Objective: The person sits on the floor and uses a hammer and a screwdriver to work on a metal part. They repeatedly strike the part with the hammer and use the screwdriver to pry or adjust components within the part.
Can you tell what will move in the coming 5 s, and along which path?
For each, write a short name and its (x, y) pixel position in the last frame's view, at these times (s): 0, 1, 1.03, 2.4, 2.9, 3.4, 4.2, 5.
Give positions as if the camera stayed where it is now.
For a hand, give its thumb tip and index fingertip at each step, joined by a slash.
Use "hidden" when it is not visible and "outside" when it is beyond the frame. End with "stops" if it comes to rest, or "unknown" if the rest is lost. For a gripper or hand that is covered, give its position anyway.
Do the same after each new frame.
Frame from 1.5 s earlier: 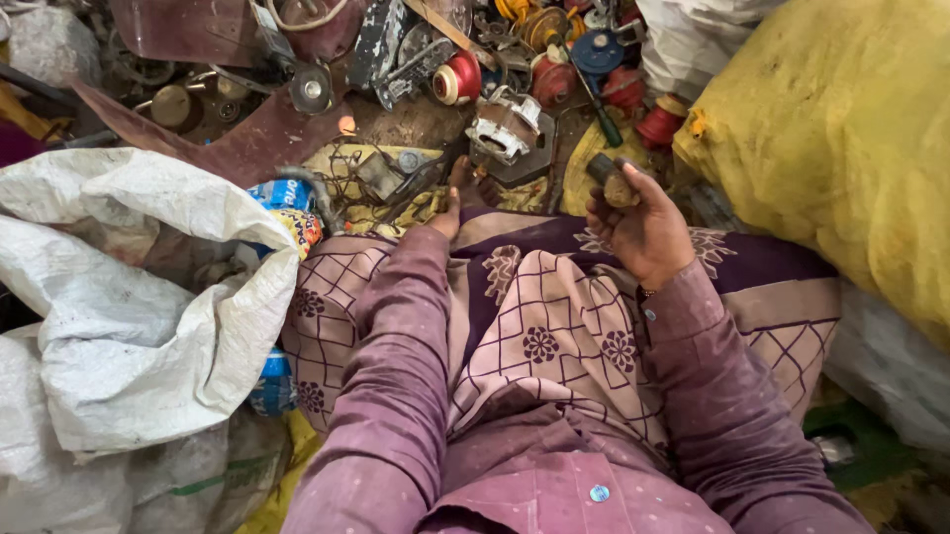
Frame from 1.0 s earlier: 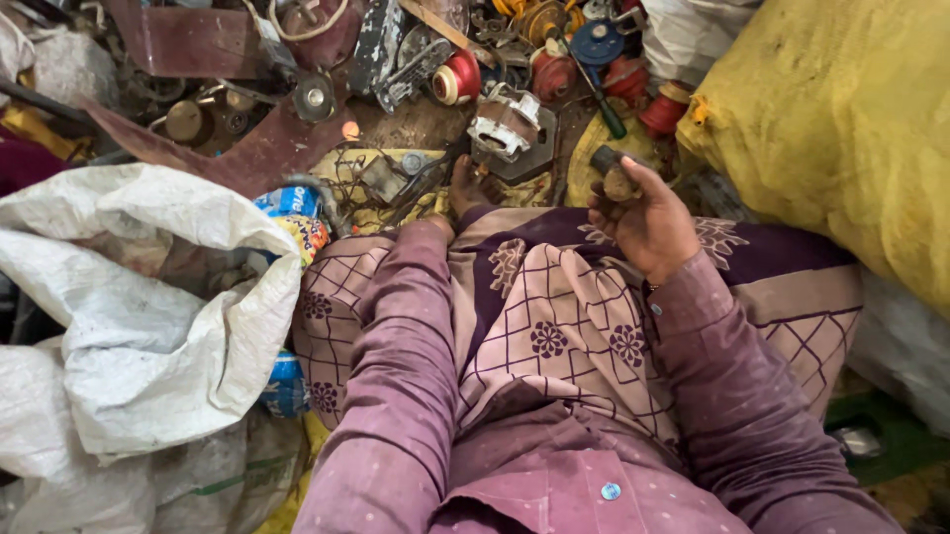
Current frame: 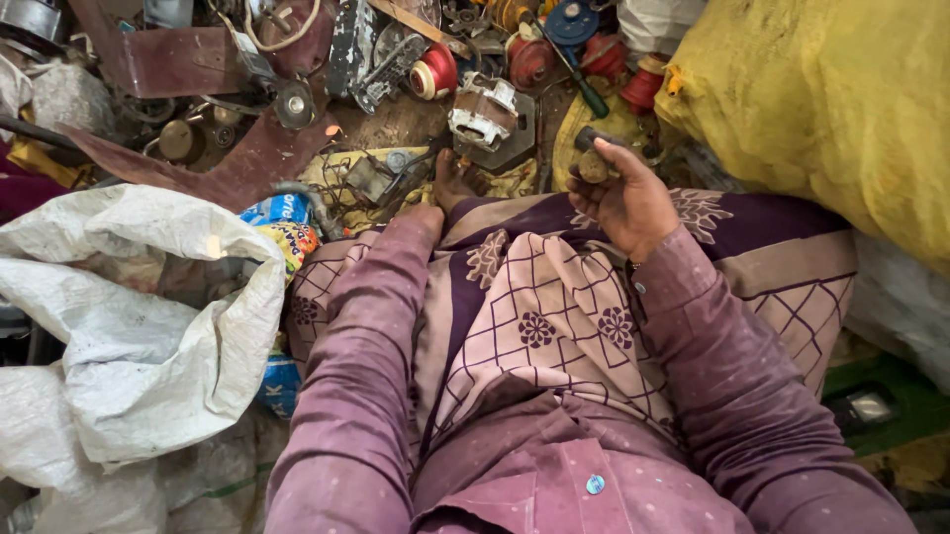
wooden-handled hammer: (591, 157) (586, 160) (585, 161) (575, 176) (578, 172) (589, 109) (534, 95) (596, 35)
left hand: (434, 214)/(434, 218) (343, 180)/(349, 162) (344, 178)/(348, 160) (586, 96)/(612, 65) (429, 131)/(415, 122) (463, 171)/(457, 171) (456, 160)/(443, 152) (450, 158)/(441, 161)
right hand: (607, 143)/(593, 147) (603, 148)/(584, 158) (602, 149)/(582, 159) (552, 196)/(554, 176) (570, 164)/(558, 184) (569, 187)/(580, 153) (546, 148)/(551, 159) (590, 109)/(590, 127)

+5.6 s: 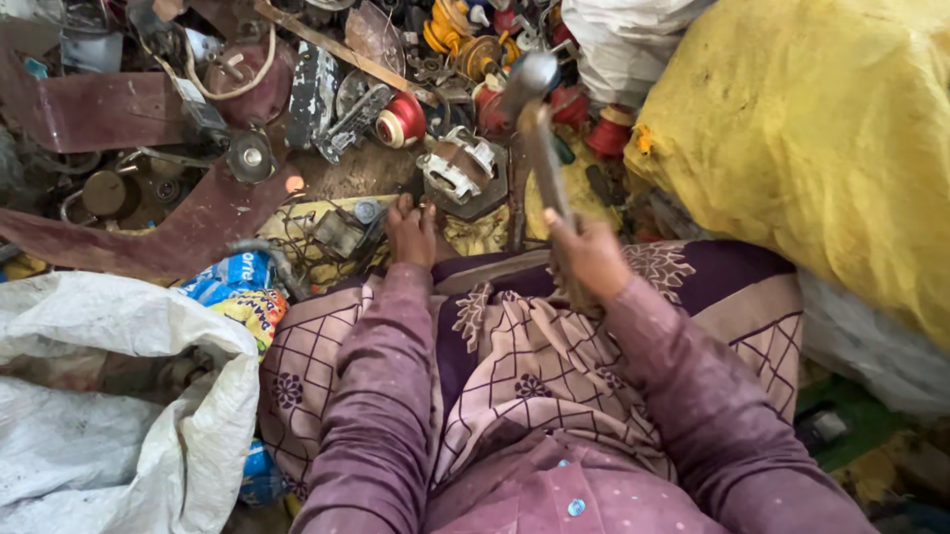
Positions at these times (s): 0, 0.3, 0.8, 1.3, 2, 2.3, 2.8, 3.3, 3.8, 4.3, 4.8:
wooden-handled hammer: (549, 171) (645, 94) (555, 148) (487, 199) (491, 175) (528, 140) (522, 196) (579, 231) (584, 213) (585, 219) (581, 210)
white and brown electric motor: (459, 163) (459, 163) (459, 163) (459, 163) (459, 163) (459, 163) (459, 163) (459, 163) (467, 160) (467, 159) (431, 148)
left hand: (432, 208)/(423, 211) (438, 211)/(427, 220) (438, 211)/(426, 220) (441, 211)/(428, 220) (438, 209)/(423, 207) (438, 209)/(426, 217) (436, 212)/(425, 215) (453, 218)/(438, 205) (482, 199)/(447, 197) (465, 194)/(444, 198) (442, 181)/(429, 185)
right hand: (552, 217)/(552, 235) (595, 178)/(595, 183) (562, 203)/(564, 225) (502, 247)/(520, 254) (497, 213)/(514, 232) (546, 195)/(550, 221) (518, 227)/(527, 245) (560, 233)/(563, 246) (566, 208)/(567, 219) (566, 206)/(564, 216) (562, 204)/(559, 215)

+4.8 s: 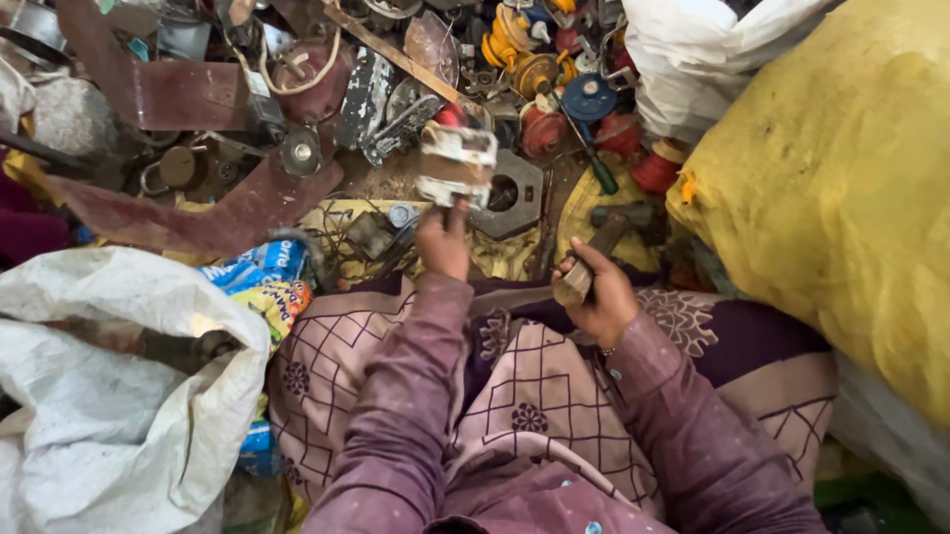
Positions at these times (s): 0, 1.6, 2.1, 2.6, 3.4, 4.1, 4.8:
wooden-handled hammer: (597, 249) (593, 227) (594, 228) (593, 234) (595, 244) (591, 250) (602, 259)
curved maroon cover fragment: (430, 46) hidden hidden (455, 144) (483, 173) (470, 221) hidden
left hand: (461, 201)/(449, 202) (453, 29)/(420, 22) (432, 21)/(405, 22) (436, 162)/(425, 146) (294, 48)/(326, 56) (430, 229)/(394, 182) outside
right hand: (578, 241)/(573, 251) (571, 219)/(566, 232) (569, 219)/(563, 232) (569, 223)/(561, 236) (576, 233)/(569, 242) (576, 231)/(572, 243) (585, 239)/(585, 250)

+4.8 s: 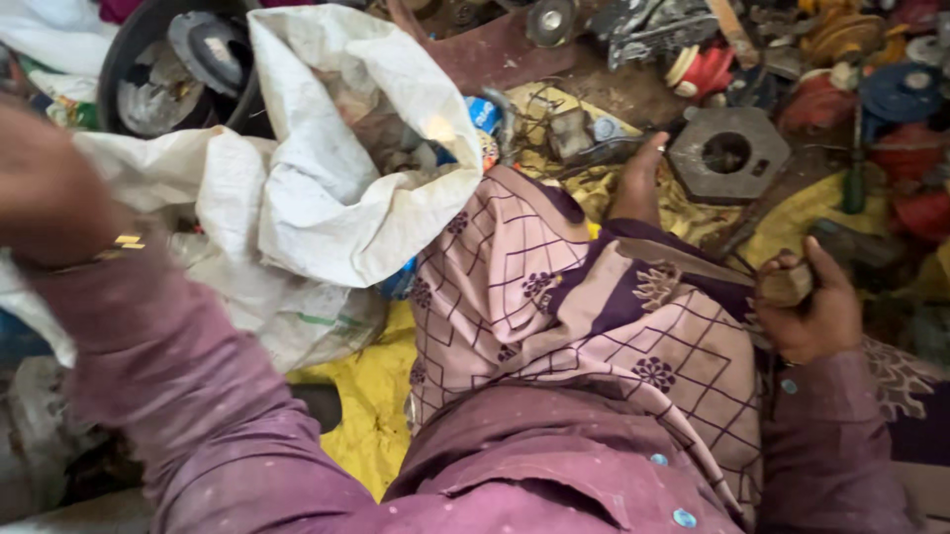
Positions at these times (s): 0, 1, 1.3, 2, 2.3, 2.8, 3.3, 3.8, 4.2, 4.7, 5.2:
wooden-handled hammer: (805, 270) (870, 201) (863, 193) (838, 202) (773, 214) (733, 213) stops
ring-shaped metal motor bracket: hidden hidden hidden outside (681, 110) (749, 124) (693, 72) (716, 91) (715, 89) (729, 99) (762, 144)
thin metal rod: hidden hidden hidden hidden hidden hidden (729, 132) (825, 127) hidden hidden hidden
flat brown metal plate: hidden hidden hidden hidden hidden (747, 131) (694, 76) (718, 98) (717, 95) (730, 106) (757, 149)
right hand: (816, 239)/(806, 250) (857, 190)/(837, 197) (847, 187)/(829, 201) (819, 189)/(795, 201) (755, 201)/(705, 237) (751, 180)/(814, 135) (767, 160)/(755, 173) (887, 126)/(888, 124) (813, 179)/(818, 181) (831, 159)/(852, 145) (771, 156)/(787, 142)

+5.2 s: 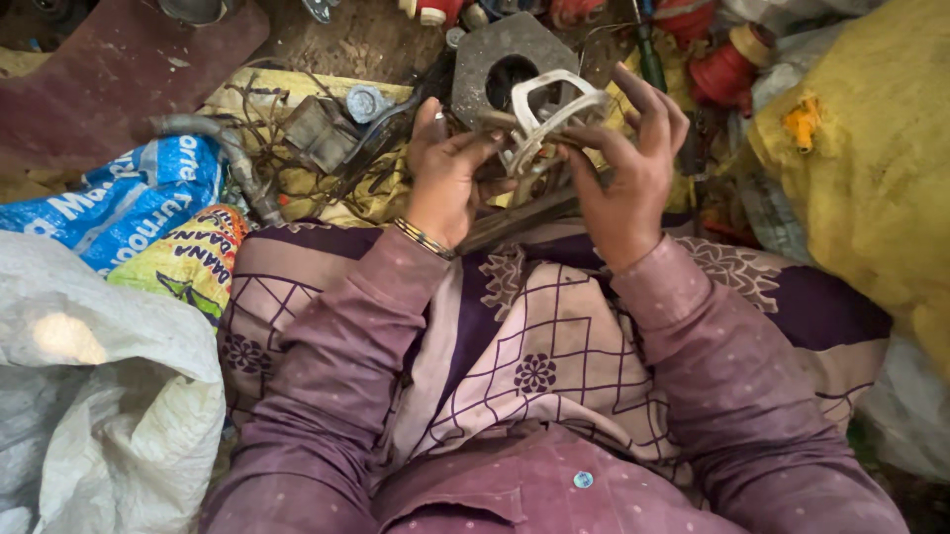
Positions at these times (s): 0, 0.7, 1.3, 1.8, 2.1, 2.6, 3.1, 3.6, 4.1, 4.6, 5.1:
ring-shaped metal motor bracket: (549, 126) (470, 70) (474, 75) (491, 94) (555, 123) (558, 127) (558, 142) (544, 134) (543, 132) (551, 133) (523, 212)
flat brown metal plate: (546, 133) (557, 123) (570, 208) (672, 88) hidden hidden hidden hidden hidden hidden hidden
left hand: (492, 133)/(502, 121) (422, 108)/(445, 102) (421, 104)/(440, 103) (447, 110)/(461, 96) (491, 133)/(506, 115) (495, 132)/(526, 136) (546, 183)/(511, 94) (537, 183)/(516, 98) (541, 185)/(515, 98) (554, 200)/(520, 93) (487, 133)/(546, 160)
right hand: (564, 149)/(573, 134) (607, 132)/(601, 134) (588, 183)/(597, 177) (713, 83)/(663, 66) (594, 126)/(585, 101) (599, 129)/(580, 121) (590, 148)/(605, 76) (603, 146)/(597, 87) (603, 140)/(602, 85) (631, 133)/(601, 96) (567, 191)/(550, 157)

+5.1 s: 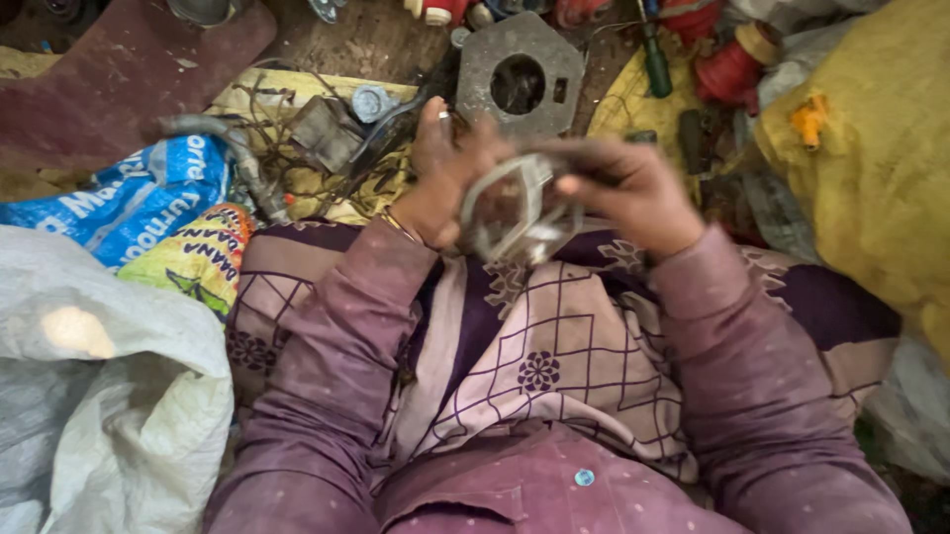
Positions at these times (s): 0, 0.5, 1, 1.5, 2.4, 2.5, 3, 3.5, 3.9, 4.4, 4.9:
ring-shaped metal motor bracket: (521, 209) (429, 104) (460, 114) (428, 152) (425, 145) (426, 146) (436, 142) (453, 148) (449, 144) (455, 146) (301, 101)
black and yellow screwdriver: (693, 163) (693, 163) (651, 145) (594, 207) (525, 203) (525, 204) (645, 156) (677, 125) hidden hidden hidden
left hand: (482, 130)/(543, 156) (371, 71)/(423, 81) (433, 94)/(455, 95) (408, 106)/(458, 89) (419, 104)/(457, 83) (425, 103)/(463, 84) (424, 104)/(467, 81) (452, 102)/(485, 85) (450, 102)/(476, 86) (466, 98)/(491, 83) (246, 60)/(258, 88)
right hand: (564, 187)/(547, 153) (660, 121)/(678, 104) (651, 130)/(668, 119) (606, 203)/(607, 172) (574, 223)/(556, 205) (572, 223)/(555, 205) (653, 185)/(677, 148) (640, 150)/(657, 130) (669, 180)/(702, 163) (822, 85)/(811, 89) (572, 135)/(583, 125)

